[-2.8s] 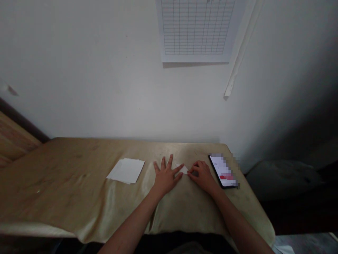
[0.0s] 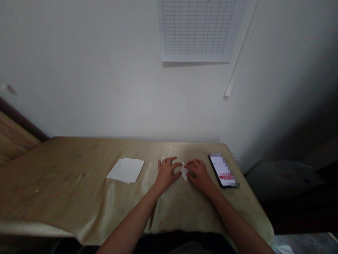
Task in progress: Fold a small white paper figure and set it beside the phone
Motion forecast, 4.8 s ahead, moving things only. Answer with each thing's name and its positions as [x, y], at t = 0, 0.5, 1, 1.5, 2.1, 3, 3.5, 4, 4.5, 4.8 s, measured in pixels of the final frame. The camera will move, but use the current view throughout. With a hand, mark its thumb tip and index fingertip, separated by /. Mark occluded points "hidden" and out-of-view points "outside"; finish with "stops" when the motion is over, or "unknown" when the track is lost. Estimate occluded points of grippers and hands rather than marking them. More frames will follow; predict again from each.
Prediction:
left hand: [180, 173]/[182, 166] [181, 173]/[182, 172] [180, 175]/[182, 171] [180, 175]/[182, 170] [182, 178]/[183, 176] [183, 178]/[183, 177] [184, 176]/[185, 172] [182, 175]/[184, 172] [180, 172]/[182, 172] [181, 171]/[182, 170]
right hand: [189, 174]/[184, 167] [188, 173]/[184, 171] [188, 173]/[184, 171] [190, 173]/[187, 170] [191, 175]/[187, 176] [190, 174]/[187, 175] [190, 170]/[188, 171] stops

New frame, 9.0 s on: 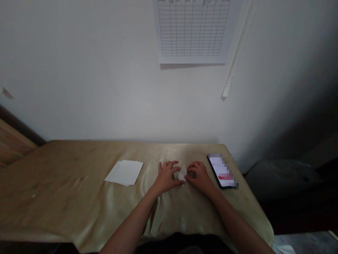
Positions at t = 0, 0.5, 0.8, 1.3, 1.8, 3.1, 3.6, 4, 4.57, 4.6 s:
left hand: [184, 185]/[182, 171] [182, 188]/[182, 171] [183, 188]/[182, 171] [182, 188]/[182, 171] [184, 175]/[183, 171] [183, 169]/[182, 170] [184, 172]/[183, 170] [182, 170]/[182, 168] stops

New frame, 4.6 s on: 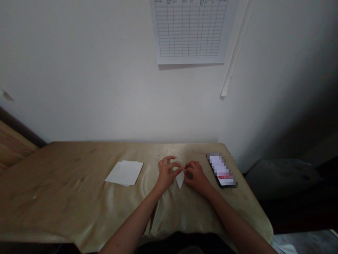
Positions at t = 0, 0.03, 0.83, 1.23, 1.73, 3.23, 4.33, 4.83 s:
small white folded paper figure: [180, 177] [180, 177] [182, 175] [186, 173] stops
left hand: [181, 169]/[181, 168] [181, 168]/[181, 168] [180, 166]/[180, 165] [178, 172]/[180, 169] [181, 175]/[182, 173] stops
right hand: [186, 177]/[185, 177] [186, 177]/[185, 177] [186, 173]/[185, 173] [190, 170]/[189, 170] [189, 172]/[188, 173] [184, 176]/[187, 172] [185, 180]/[186, 171] [189, 186]/[188, 173]

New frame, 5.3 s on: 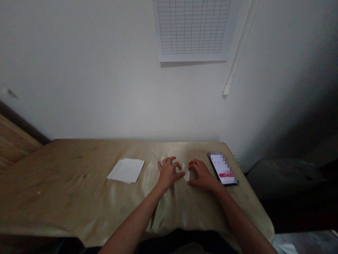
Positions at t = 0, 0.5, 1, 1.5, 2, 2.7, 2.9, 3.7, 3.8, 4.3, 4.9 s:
left hand: [184, 175]/[181, 170] [181, 172]/[180, 169] [182, 172]/[183, 169] [186, 176]/[189, 170] [185, 172]/[190, 167] [186, 173]/[188, 166] [187, 172]/[188, 165] [184, 169]/[185, 162] [183, 168]/[184, 161] [183, 168]/[182, 158] [182, 171]/[183, 158]
right hand: [189, 183]/[188, 170] [189, 184]/[188, 170] [191, 178]/[190, 173] [190, 175]/[189, 172] stops

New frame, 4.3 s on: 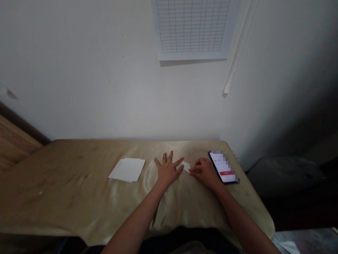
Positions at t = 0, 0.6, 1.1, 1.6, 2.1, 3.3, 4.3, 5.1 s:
small white folded paper figure: [186, 167] [185, 166] [186, 166] [186, 166] [185, 165] [183, 159] stops
left hand: [183, 167]/[183, 157] [182, 170]/[183, 157] [186, 172]/[189, 165] [186, 173]/[183, 159] [186, 172]/[182, 158] [184, 169]/[177, 154] [182, 164]/[184, 161] [183, 163]/[184, 160]
right hand: [190, 173]/[190, 172] [191, 173]/[190, 171] [191, 172]/[190, 171] [191, 172]/[190, 171] [190, 172]/[190, 170] [191, 160]/[190, 161] [189, 161]/[186, 161] [187, 161]/[186, 161]

